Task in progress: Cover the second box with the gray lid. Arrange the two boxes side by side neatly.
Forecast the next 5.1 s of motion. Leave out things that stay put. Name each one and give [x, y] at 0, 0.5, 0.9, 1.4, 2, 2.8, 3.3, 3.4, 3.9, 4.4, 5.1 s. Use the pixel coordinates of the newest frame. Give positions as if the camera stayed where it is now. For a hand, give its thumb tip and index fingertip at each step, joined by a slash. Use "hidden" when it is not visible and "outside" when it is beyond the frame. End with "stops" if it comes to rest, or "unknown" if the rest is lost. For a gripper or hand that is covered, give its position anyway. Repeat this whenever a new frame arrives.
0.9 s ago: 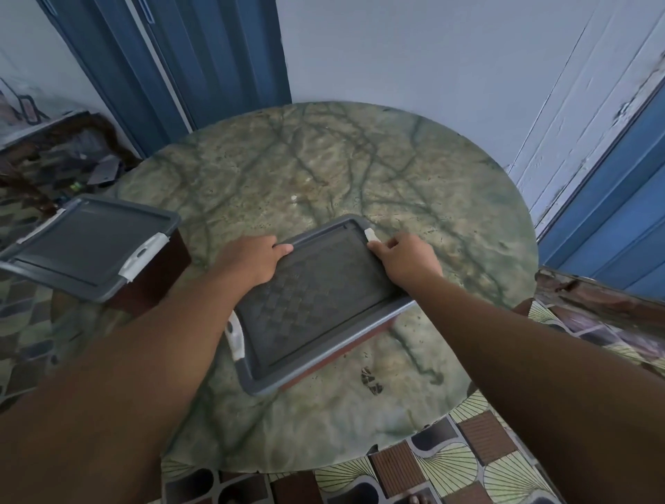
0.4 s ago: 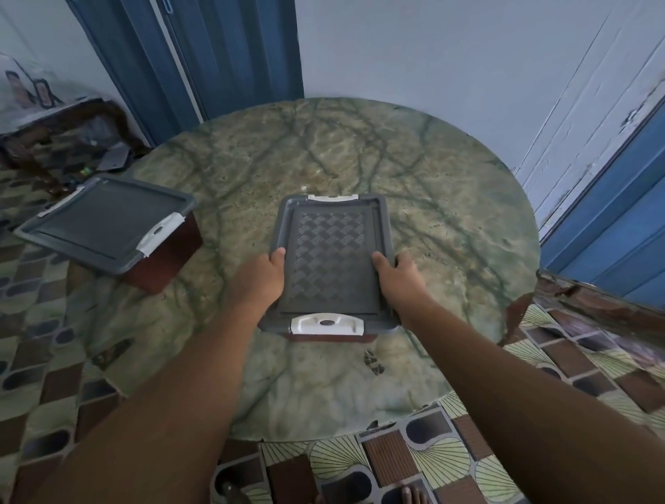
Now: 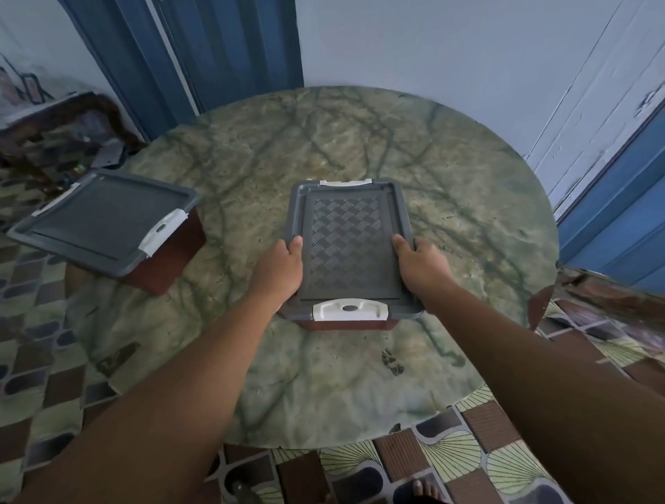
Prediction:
red box with gray lid: [348, 253] [358, 196] [368, 155] [369, 145] [364, 147] stops
red box with gray lid: [114, 229] [114, 229] [114, 229] [114, 229] [114, 229] [126, 229] [165, 219] [181, 217] [249, 197] [262, 169] [267, 155]
left hand: [295, 235]/[291, 252] [315, 176]/[308, 195] [329, 137]/[321, 156] [331, 128]/[320, 143] [183, 163]/[178, 168] [75, 242]/[72, 261] [109, 221]/[98, 233] [127, 218]/[118, 231] [201, 189]/[196, 205] [222, 154]/[215, 170] [229, 137]/[219, 149]
right hand: [400, 232]/[401, 248] [403, 176]/[404, 194] [404, 134]/[405, 152] [404, 129]/[415, 142] [259, 158]/[267, 161] [158, 188]/[185, 197] [201, 192]/[216, 204] [219, 193]/[233, 206] [287, 189]/[297, 201] [296, 160]/[299, 180] [298, 145]/[301, 163]

